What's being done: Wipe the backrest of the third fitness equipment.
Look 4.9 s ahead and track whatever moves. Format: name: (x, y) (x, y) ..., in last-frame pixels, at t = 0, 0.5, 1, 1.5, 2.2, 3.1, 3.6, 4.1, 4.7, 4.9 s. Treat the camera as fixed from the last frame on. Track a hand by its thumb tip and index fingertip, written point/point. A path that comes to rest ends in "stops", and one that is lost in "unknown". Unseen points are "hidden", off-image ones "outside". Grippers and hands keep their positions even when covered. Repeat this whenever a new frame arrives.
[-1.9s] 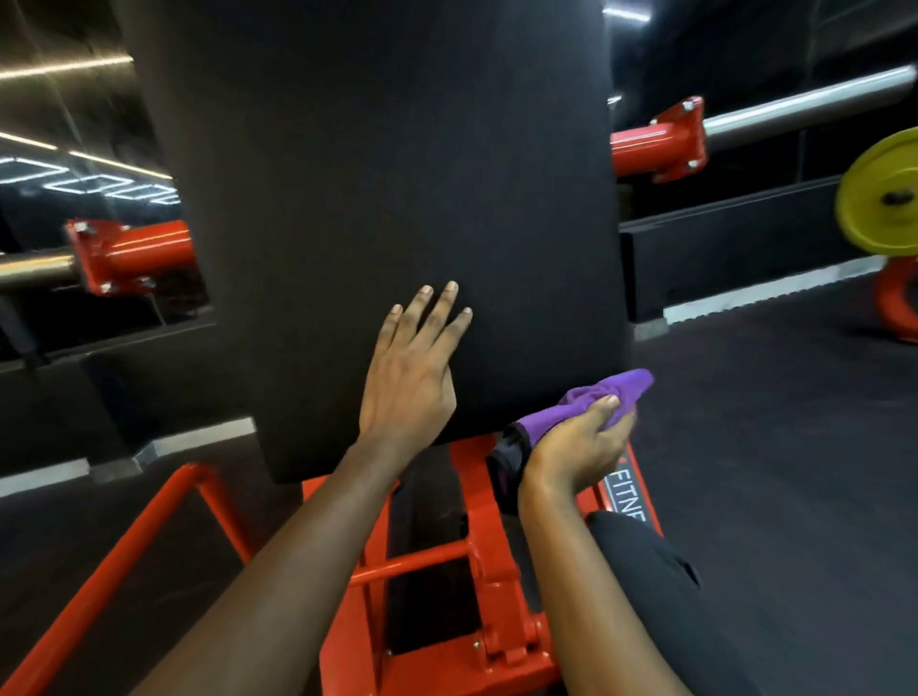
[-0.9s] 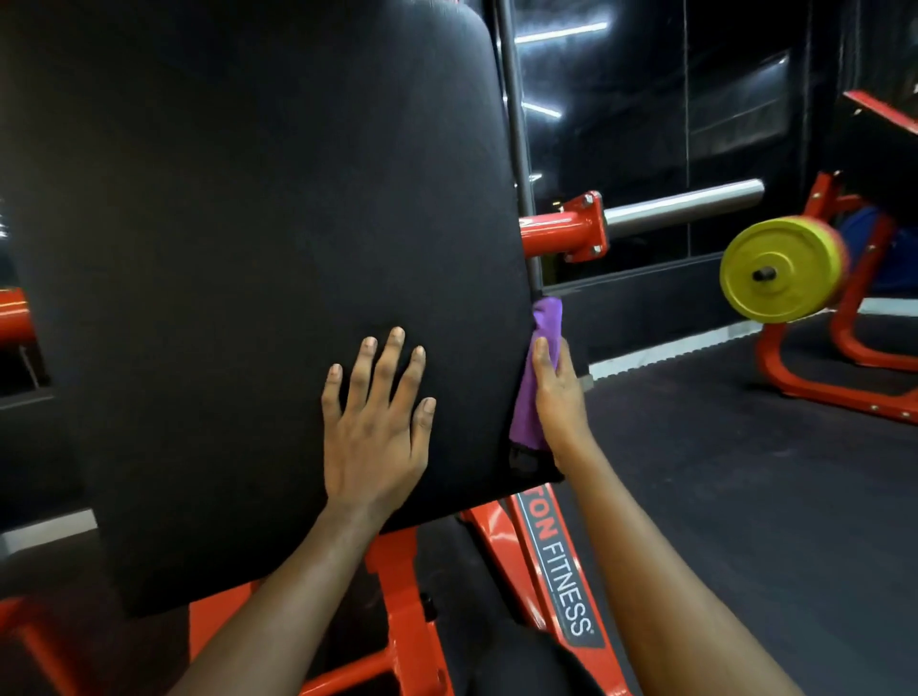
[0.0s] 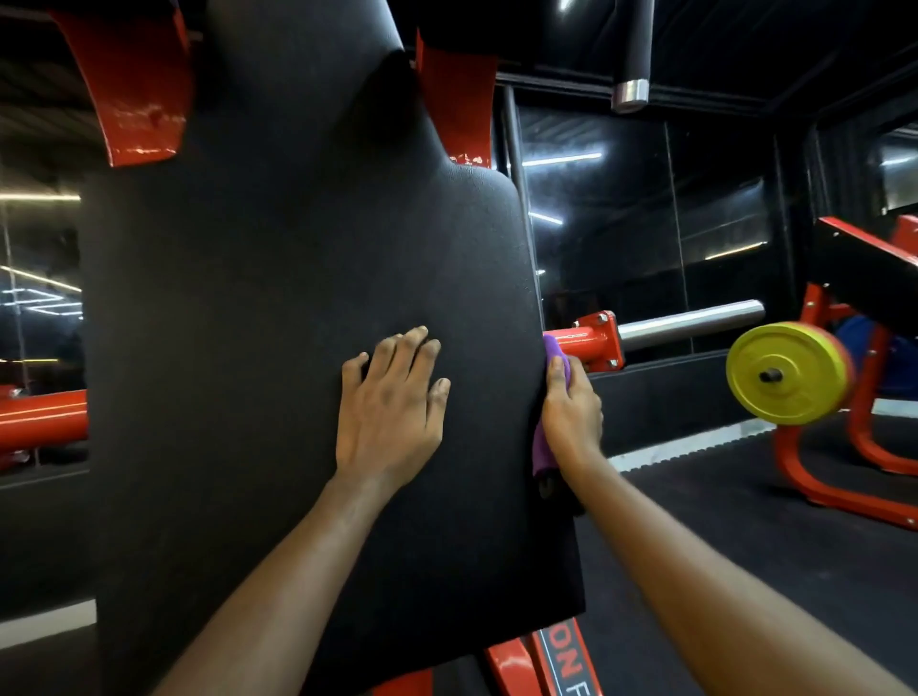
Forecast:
purple cleaning cloth with black trim: (546, 416) (540, 363) (506, 212) (474, 174) (475, 170) (373, 266) (228, 401) (0, 482) (45, 463) (60, 431)
left hand: (438, 374)/(426, 336) (420, 299)/(409, 255) (402, 292)/(409, 241) (332, 265)/(317, 208) (329, 266)/(313, 211) (288, 227)/(255, 161) (175, 305)/(150, 315) (85, 270)/(61, 304) outside outside
right hand: (556, 348)/(543, 353) (548, 314)/(538, 325) (499, 141)/(500, 159) (431, 114)/(446, 113) (424, 99)/(443, 107) (335, 165)/(329, 184) (268, 310)/(233, 287) (61, 338)/(100, 345) (204, 326)/(215, 336) (261, 290)/(279, 338)

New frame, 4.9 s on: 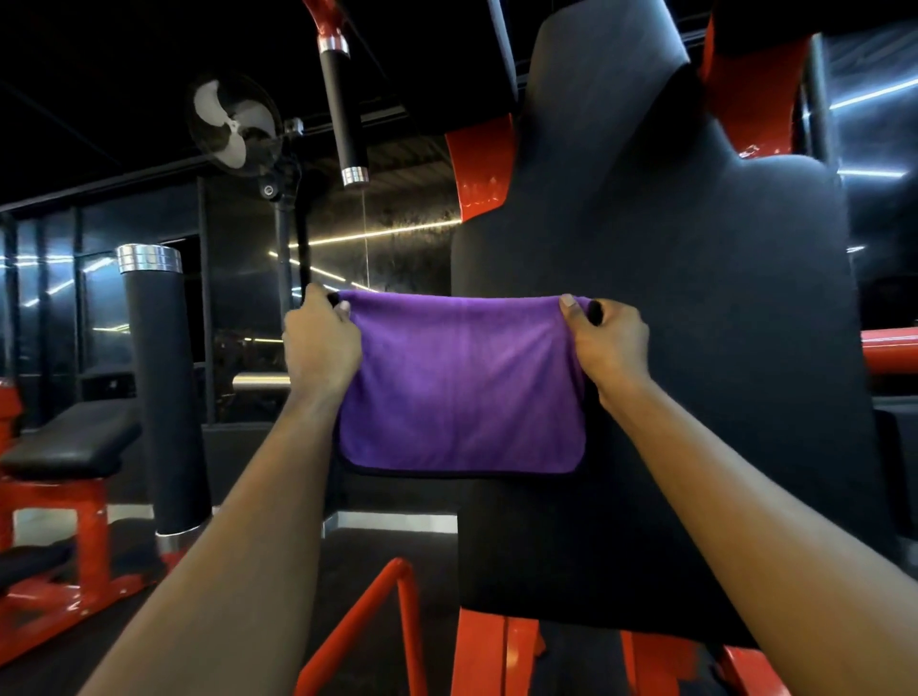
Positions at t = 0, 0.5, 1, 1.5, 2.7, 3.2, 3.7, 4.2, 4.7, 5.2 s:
purple cleaning cloth with black trim: (462, 385) (481, 404) (472, 417) (460, 380) (476, 212) (444, 286) (451, 324) (452, 336) (453, 339) (449, 391)
left hand: (338, 300)/(331, 299) (353, 311)/(342, 332) (450, 314)/(470, 325) (433, 289)/(441, 282) (504, 205)/(497, 189) (452, 279)/(442, 272) (457, 335)/(444, 315) (459, 337)/(447, 315) (456, 347)/(447, 330) (454, 395)/(447, 377)
right hand: (568, 297)/(582, 332) (563, 308)/(578, 333) (477, 316)/(474, 348) (499, 293)/(496, 294) (558, 216)/(555, 177) (530, 268)/(526, 230) (529, 267)/(526, 227) (516, 319)/(508, 280) (521, 367)/(513, 325) (522, 419)/(509, 378)

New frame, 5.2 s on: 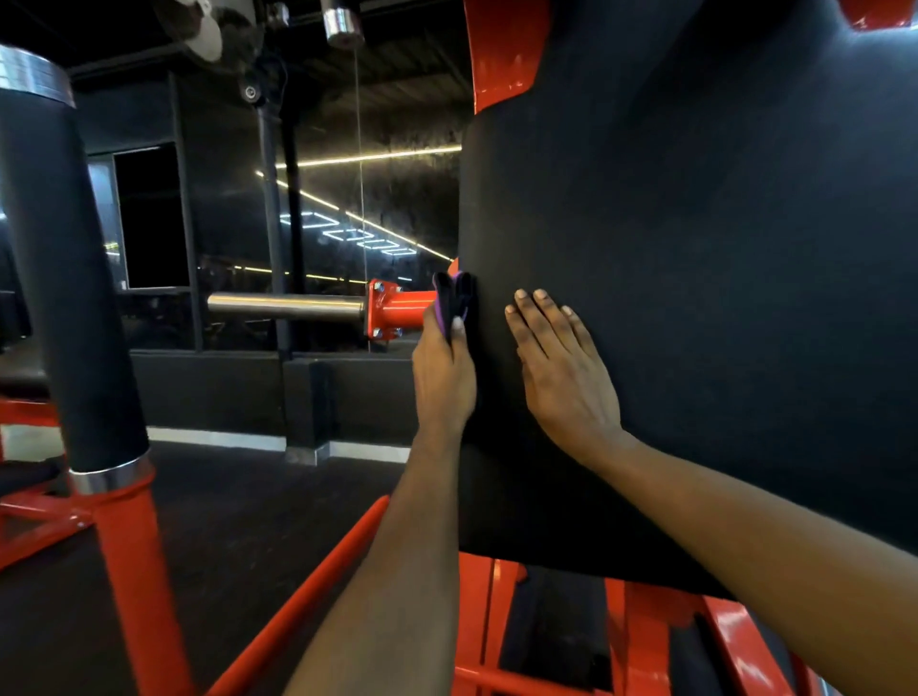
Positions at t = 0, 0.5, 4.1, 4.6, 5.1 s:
purple cleaning cloth with black trim: (452, 319) (445, 428) (718, 540) (749, 437) (745, 350)
left hand: (457, 323)/(450, 303) (452, 422)/(446, 401) (473, 447)/(468, 392) (472, 423)/(476, 377) (475, 411)/(476, 368)
right hand: (534, 355)/(522, 306) (532, 391)/(518, 340) (601, 506)/(648, 515) (682, 369)/(732, 378) (684, 308)/(755, 273)

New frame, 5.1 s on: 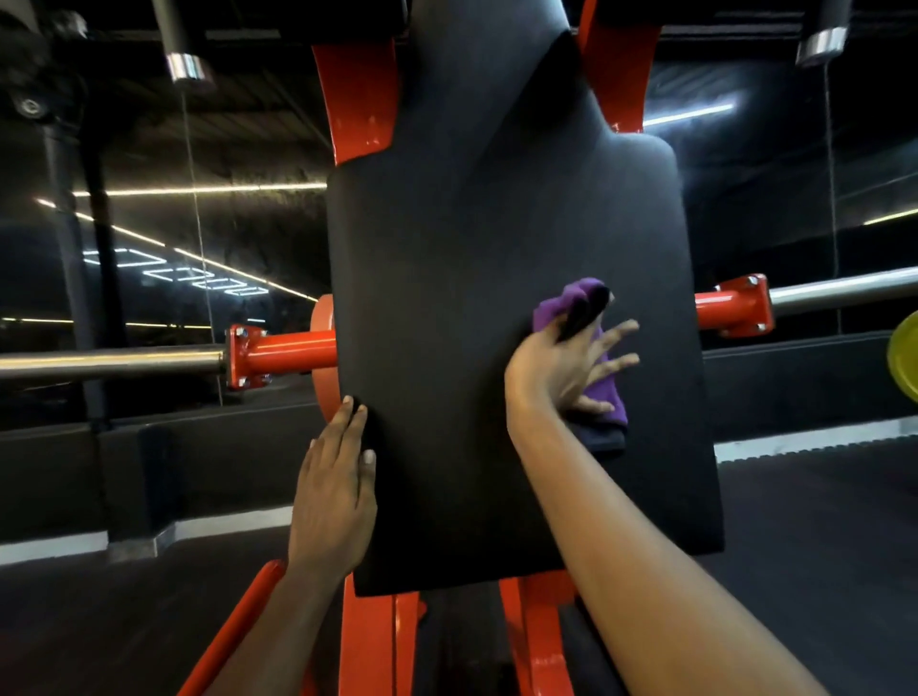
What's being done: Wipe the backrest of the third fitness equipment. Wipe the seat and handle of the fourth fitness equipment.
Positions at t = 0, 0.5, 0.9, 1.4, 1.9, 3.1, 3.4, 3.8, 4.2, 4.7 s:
purple cleaning cloth with black trim: (581, 362) (651, 571) (670, 583) (697, 567) (702, 561) outside outside outside outside outside
left hand: (367, 448)/(364, 405) (456, 525)/(464, 476) (486, 546)/(474, 493) (516, 552)/(510, 498) (529, 546)/(521, 499) outside outside outside outside outside
right hand: (535, 333)/(579, 302) (611, 559)/(670, 555) (712, 555)/(682, 565) (713, 537)/(711, 549) (706, 548)/(680, 530) outside outside outside outside unknown

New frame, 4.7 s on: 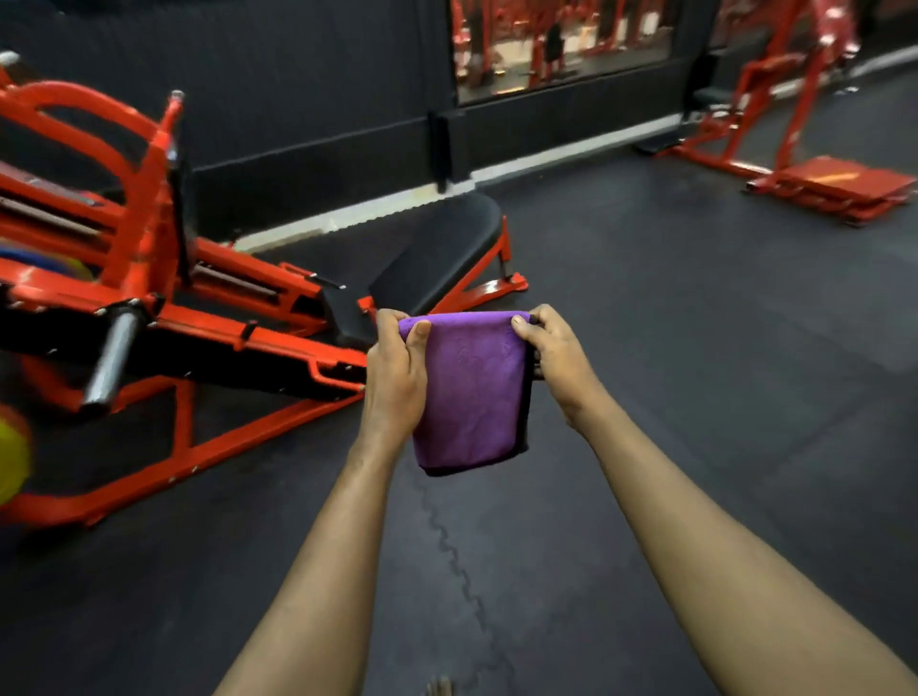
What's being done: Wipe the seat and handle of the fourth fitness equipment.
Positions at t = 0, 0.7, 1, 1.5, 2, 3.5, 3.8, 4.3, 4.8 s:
purple cleaning cloth with black trim: (470, 390) (737, 319) outside outside outside hidden hidden hidden hidden
left hand: (419, 325)/(414, 336) (728, 240)/(726, 242) outside outside outside unknown
right hand: (513, 324)/(524, 342) (840, 291)/(839, 297) outside outside unknown

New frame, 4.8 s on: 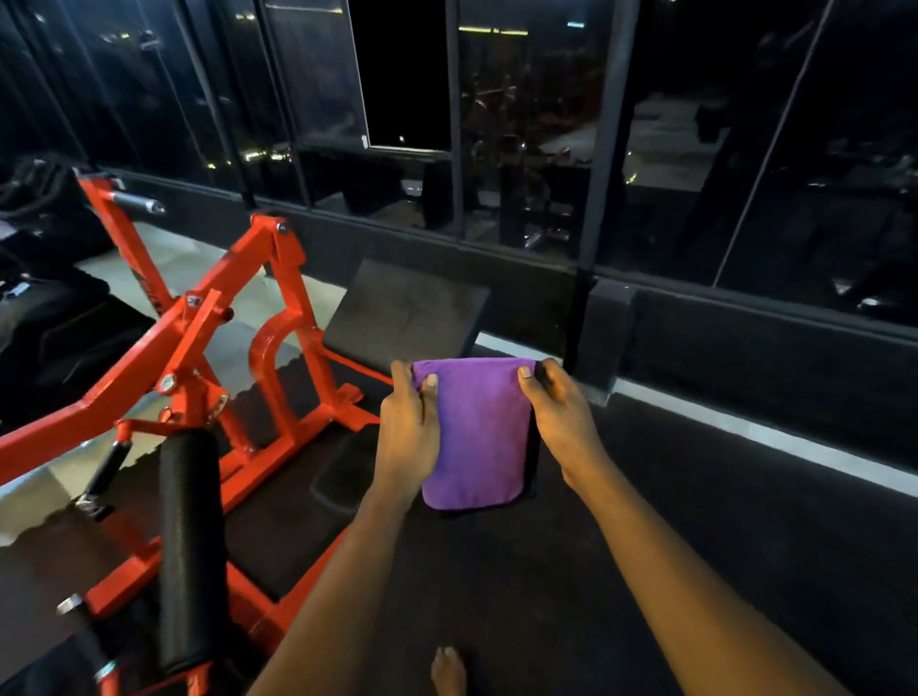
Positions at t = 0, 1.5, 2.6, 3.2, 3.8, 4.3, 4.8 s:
purple cleaning cloth with black trim: (476, 433) (444, 285) (438, 296) (441, 292) (428, 296) (406, 276) (382, 273)
left hand: (428, 371)/(423, 380) (454, 268)/(438, 266) (445, 281)/(425, 277) (451, 280)/(429, 274) (440, 285)/(418, 277) (421, 268)/(401, 259) (394, 262)/(377, 254)
right hand: (521, 368)/(515, 378) (481, 291)/(476, 293) (480, 290)/(475, 291) (477, 287)/(475, 289) (456, 274)/(458, 282) (457, 275)/(459, 286) (429, 269)/(434, 277)

